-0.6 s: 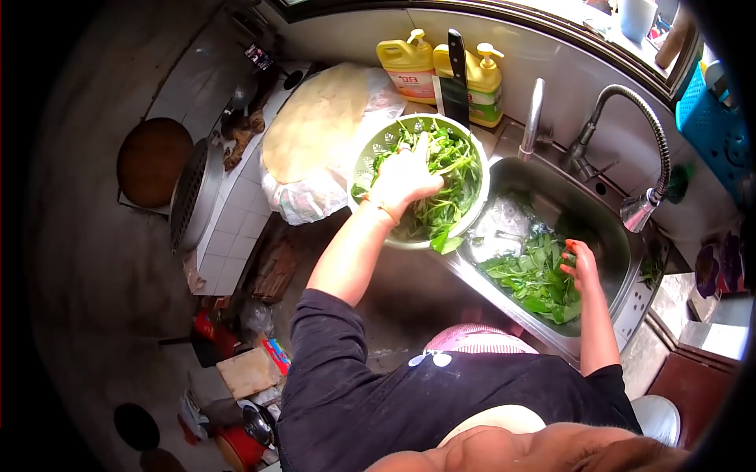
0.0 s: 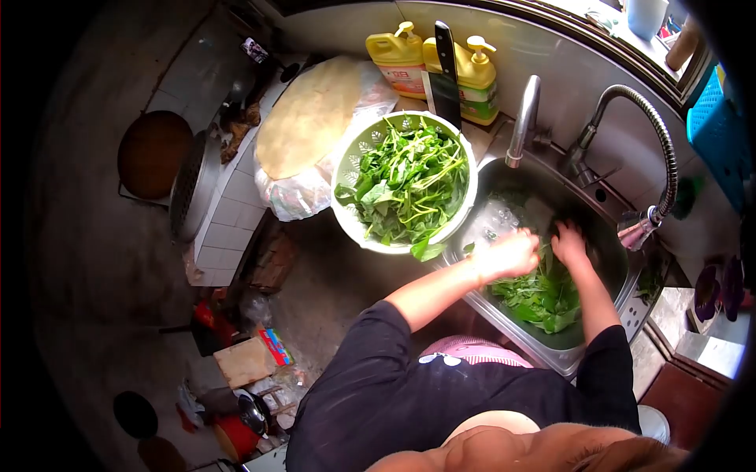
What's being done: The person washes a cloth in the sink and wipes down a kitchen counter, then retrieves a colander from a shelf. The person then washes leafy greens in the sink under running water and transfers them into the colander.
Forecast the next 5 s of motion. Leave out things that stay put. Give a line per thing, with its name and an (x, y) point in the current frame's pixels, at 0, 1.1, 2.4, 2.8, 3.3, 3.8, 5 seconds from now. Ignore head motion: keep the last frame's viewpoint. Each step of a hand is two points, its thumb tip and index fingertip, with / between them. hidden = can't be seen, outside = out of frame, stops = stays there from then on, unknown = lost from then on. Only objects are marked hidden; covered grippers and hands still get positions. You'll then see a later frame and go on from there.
large bunch of leafy greens: (537, 289) (527, 297) (523, 211) (505, 188) (424, 132) (417, 162) (378, 207)
small bunch of green leaves: hidden hidden hidden (560, 224) (541, 228) (531, 219) (366, 141)
left hand: (532, 257)/(532, 249) (546, 279)/(532, 273) (513, 207)/(522, 184) (489, 182)/(501, 154) (402, 126)/(405, 102) (401, 158)/(396, 130) (352, 168)/(338, 137)
right hand: (555, 238)/(558, 222) (549, 269)/(530, 270) (508, 309)/(510, 297) (566, 252)/(561, 236) (525, 262)/(520, 253) (515, 236)/(511, 227) (400, 166)/(378, 147)

